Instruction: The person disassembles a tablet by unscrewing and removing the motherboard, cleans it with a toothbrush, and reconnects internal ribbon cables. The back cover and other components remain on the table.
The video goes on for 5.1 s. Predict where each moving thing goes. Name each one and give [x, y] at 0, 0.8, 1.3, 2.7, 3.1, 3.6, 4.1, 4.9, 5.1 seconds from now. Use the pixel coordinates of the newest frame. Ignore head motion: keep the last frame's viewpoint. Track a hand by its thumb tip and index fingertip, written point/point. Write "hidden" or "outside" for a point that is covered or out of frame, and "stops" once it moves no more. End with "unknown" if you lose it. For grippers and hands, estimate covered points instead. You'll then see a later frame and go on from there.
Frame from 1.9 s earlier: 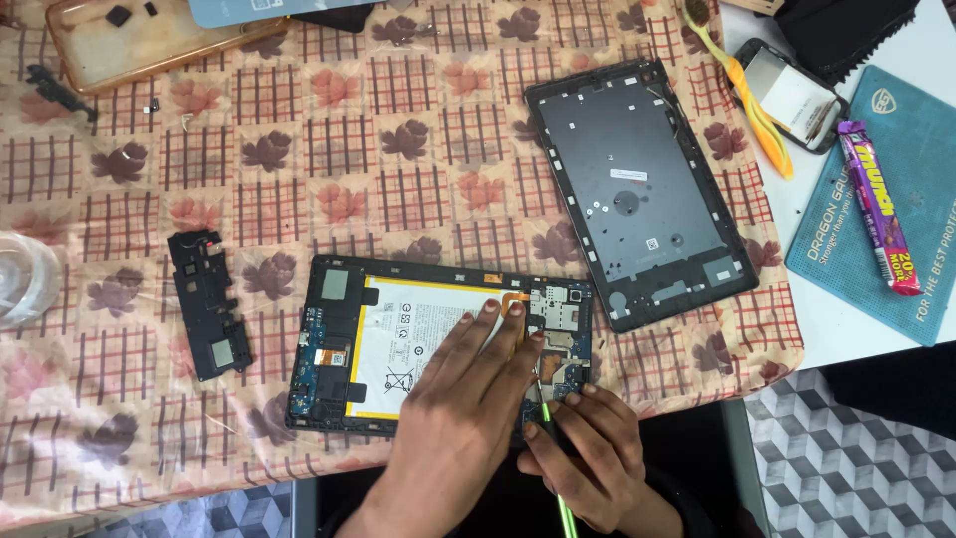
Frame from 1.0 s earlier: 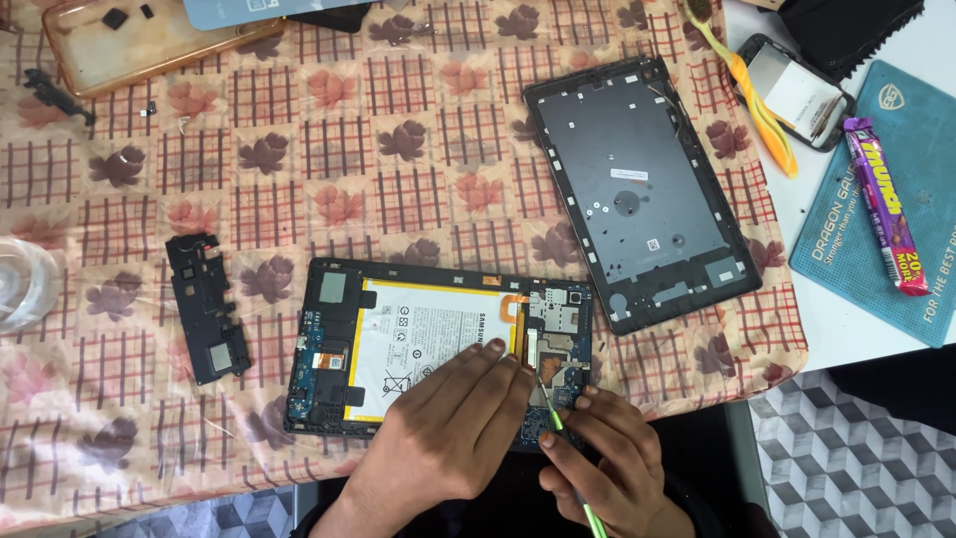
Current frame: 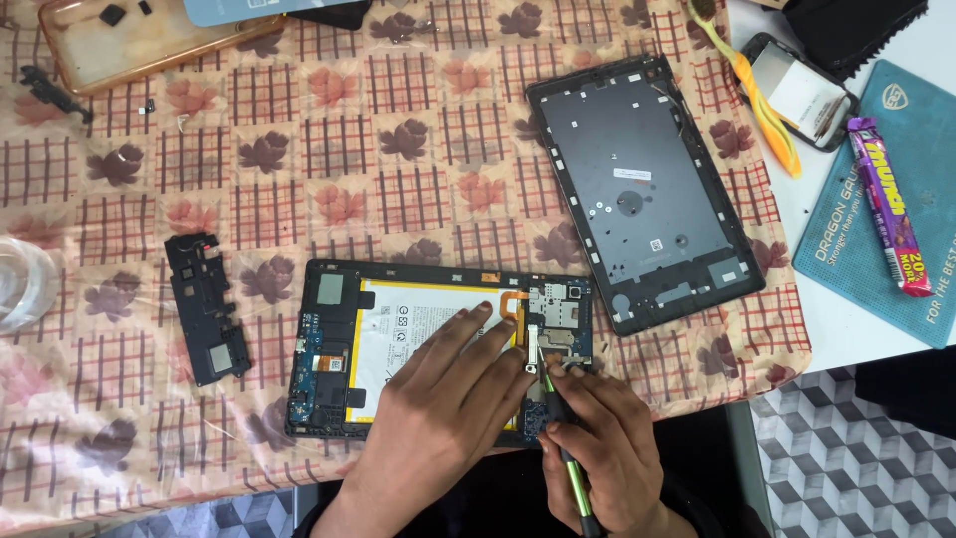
opened tablet with exposed battery: [439, 356] [429, 375] stops
green and black screwdriver: [569, 453] [650, 462] [688, 360] [613, 314] [632, 304] [637, 303] [631, 307] [647, 295] [667, 277]
left hand: [519, 380]/[511, 360] [514, 422]/[500, 391] [513, 418]/[491, 395] [505, 417]/[510, 387] [500, 419]/[505, 389] [509, 356]/[545, 308] [528, 332]/[543, 316] [541, 320]/[541, 311] [542, 312]/[537, 303]
right hand: [544, 434]/[557, 421] [640, 490]/[631, 442] [681, 378]/[666, 337] [617, 343]/[639, 295] [639, 333]/[694, 291] [620, 321]/[712, 270] [628, 327]/[705, 282] [658, 307]/[748, 272] [668, 288]/[766, 255]

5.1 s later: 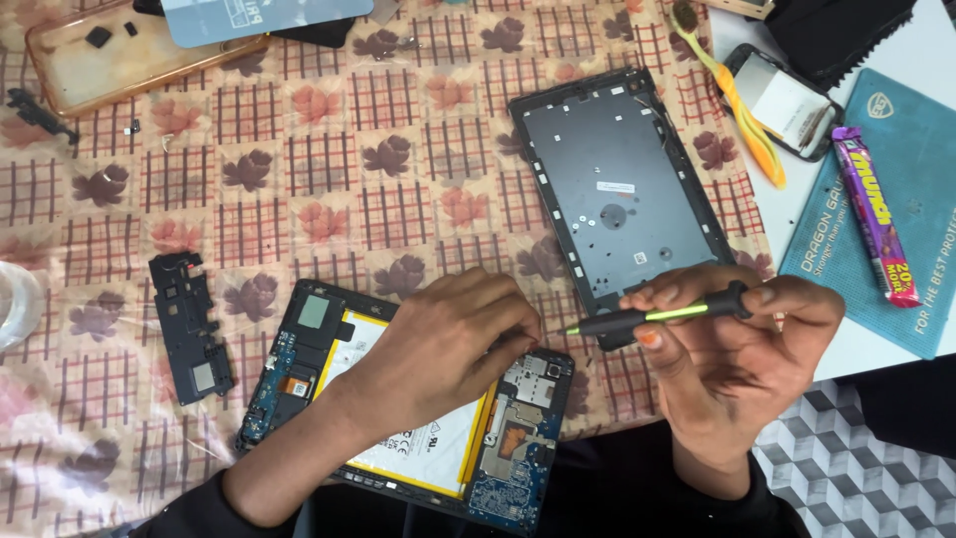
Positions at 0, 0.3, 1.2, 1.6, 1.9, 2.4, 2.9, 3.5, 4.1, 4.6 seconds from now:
green and black screwdriver: [650, 315] [646, 317] [758, 288] [753, 292] [752, 293] [751, 292] [741, 289] [732, 289] [696, 330] [606, 392]
left hand: [525, 347]/[519, 337] [525, 352]/[524, 342] [603, 226]/[615, 206] [513, 419]/[512, 346] [514, 421]/[512, 352] [517, 416]/[513, 349] [515, 415]/[504, 341] [514, 412]/[508, 338] [515, 409]/[510, 345] [509, 364]/[497, 341]
right hand: [652, 327]/[752, 296] [651, 331]/[745, 294] [780, 302]/[914, 306] [767, 303]/[891, 304] [767, 304]/[892, 308] [761, 300]/[892, 303] [751, 299]/[879, 300] [740, 300]/[870, 301] [692, 350]/[802, 307] [595, 413]/[648, 363]

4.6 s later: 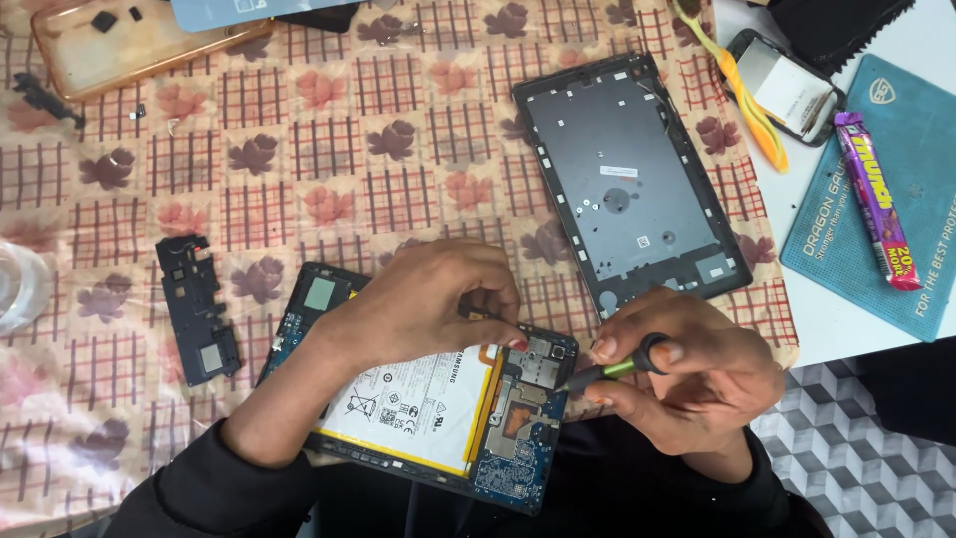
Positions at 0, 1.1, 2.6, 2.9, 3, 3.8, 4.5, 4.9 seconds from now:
green and black screwdriver: [611, 369] [609, 384] [608, 381] [607, 382] [609, 381] [616, 396] [611, 402] [613, 390]
left hand: [514, 347]/[502, 324] [518, 343]/[504, 323] [517, 341]/[506, 324] [527, 341]/[508, 324] [530, 339]/[511, 324] [530, 363]/[529, 345] [532, 365]/[529, 351] [511, 450]/[556, 350]
right hand: [600, 391]/[654, 339] [589, 415]/[644, 371] [591, 408]/[648, 362] [592, 407]/[647, 365] [592, 407]/[647, 364] [624, 419]/[670, 383] [599, 423]/[652, 378] [608, 410]/[669, 355]

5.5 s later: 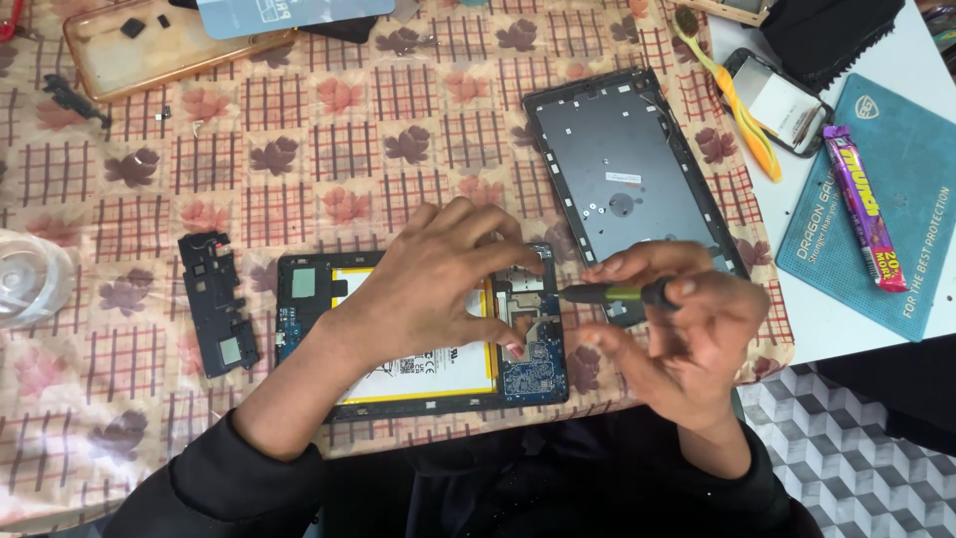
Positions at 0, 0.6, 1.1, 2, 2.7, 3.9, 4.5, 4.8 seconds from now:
green and black screwdriver: [611, 293] [615, 303] [630, 290] [624, 291] [634, 298] [699, 301] stops
left hand: [515, 354]/[531, 270] [531, 317]/[530, 289] [526, 308]/[532, 296] [528, 304]/[529, 289] [532, 315]/[530, 299] [482, 387]/[491, 245] [496, 354]/[498, 245] [500, 336]/[510, 240]
right hand: [597, 332]/[676, 286] [600, 314]/[695, 297] [633, 306]/[722, 284] [624, 309]/[708, 286] [635, 315]/[729, 292] [697, 307]/[801, 340] stops

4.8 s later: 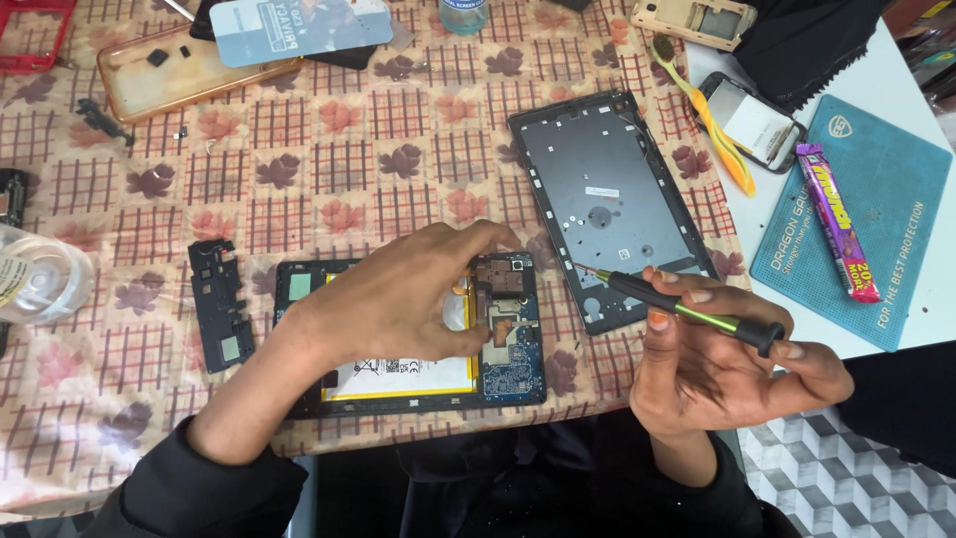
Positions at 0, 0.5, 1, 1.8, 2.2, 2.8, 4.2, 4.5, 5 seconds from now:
green and black screwdriver: [675, 305] [675, 303] [674, 304] [662, 299] [656, 302] [658, 303] [652, 301] stops
small metal shield bracket: [497, 278] [448, 178] [322, 173] stops
left hand: [487, 336]/[501, 245] [377, 186]/[427, 177] [424, 286]/[418, 213] [511, 387]/[530, 264] [461, 334]/[477, 314] [468, 330]/[480, 304] [454, 285]/[500, 286] [452, 284]/[495, 286] [483, 280]/[489, 265]
right hand: [670, 311]/[770, 339] [668, 310]/[773, 336] [660, 313]/[762, 341] [650, 310]/[756, 322] [650, 311]/[754, 325] [650, 315]/[758, 328] [644, 308]/[746, 318] [641, 309]/[744, 318] [633, 314]/[739, 320]

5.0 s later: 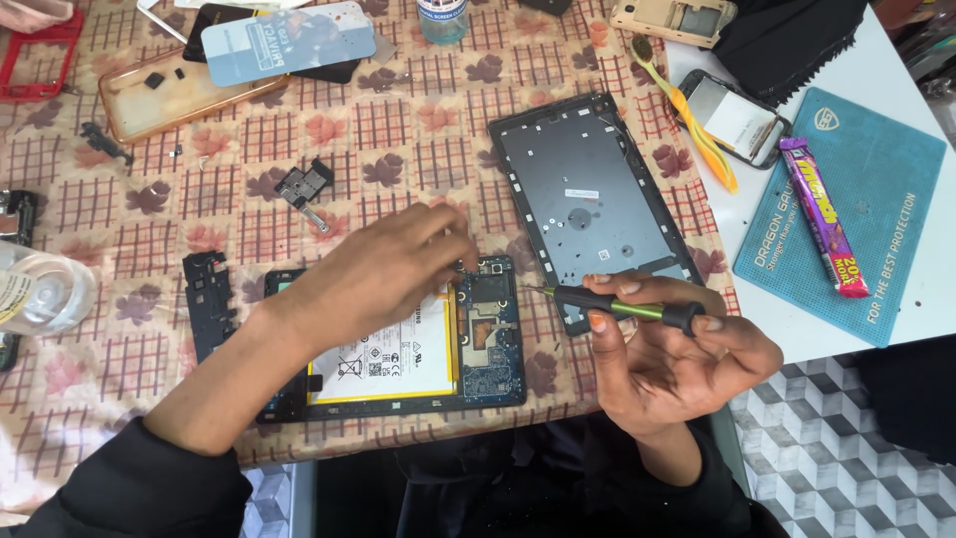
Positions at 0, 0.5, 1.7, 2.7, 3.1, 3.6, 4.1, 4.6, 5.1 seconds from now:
green and black screwdriver: [615, 303] [611, 304] [602, 303] [605, 302] [605, 303] [606, 303] [608, 302] [601, 317] [605, 309]
left hand: [460, 284]/[466, 269] [460, 279]/[458, 272] [453, 269]/[460, 269] [427, 299]/[439, 297] [417, 314]/[438, 300] [417, 312]/[435, 303] [420, 307]/[438, 294] [476, 310]/[465, 238] [501, 422]/[493, 303]
right hand: [602, 315]/[700, 318] [593, 313]/[689, 311] [587, 315]/[681, 305] [592, 313]/[691, 306] [592, 317]/[687, 308] [592, 315]/[691, 308] [592, 315]/[689, 309] [580, 329]/[677, 301] [588, 321]/[684, 299]

